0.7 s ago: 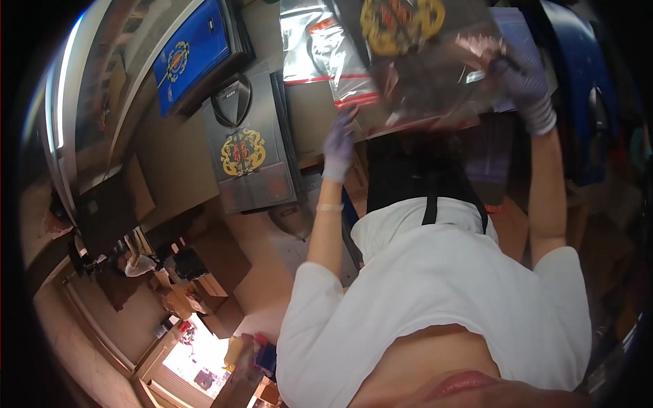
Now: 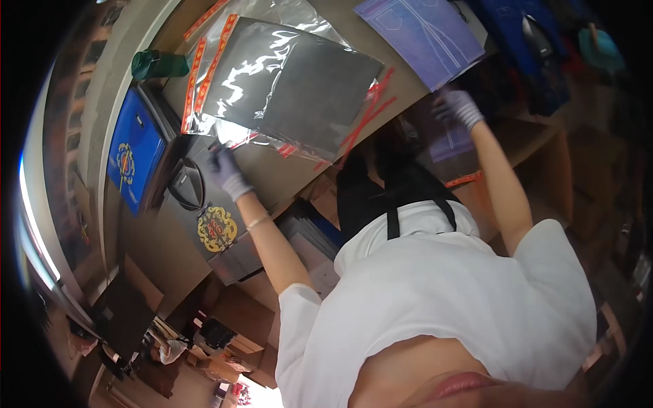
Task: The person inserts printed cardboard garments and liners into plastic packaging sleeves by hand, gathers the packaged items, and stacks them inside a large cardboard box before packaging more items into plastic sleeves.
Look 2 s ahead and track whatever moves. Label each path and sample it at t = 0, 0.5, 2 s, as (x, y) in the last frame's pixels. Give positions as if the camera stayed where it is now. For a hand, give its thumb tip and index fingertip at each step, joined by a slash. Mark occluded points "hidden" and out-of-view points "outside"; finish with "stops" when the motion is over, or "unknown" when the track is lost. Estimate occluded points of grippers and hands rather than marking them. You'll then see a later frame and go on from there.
dark gray cardboard garment in clear plastic sleeve: (291, 87) (283, 80) (326, 118)
purple printed cardboard trousers: (423, 36) (476, 74) (312, 111)
left hand: (223, 150)/(222, 144) (331, 110)/(327, 107) (327, 183)/(336, 180)
right hand: (436, 85)/(432, 104) (501, 114)/(495, 112) (343, 181)/(338, 178)

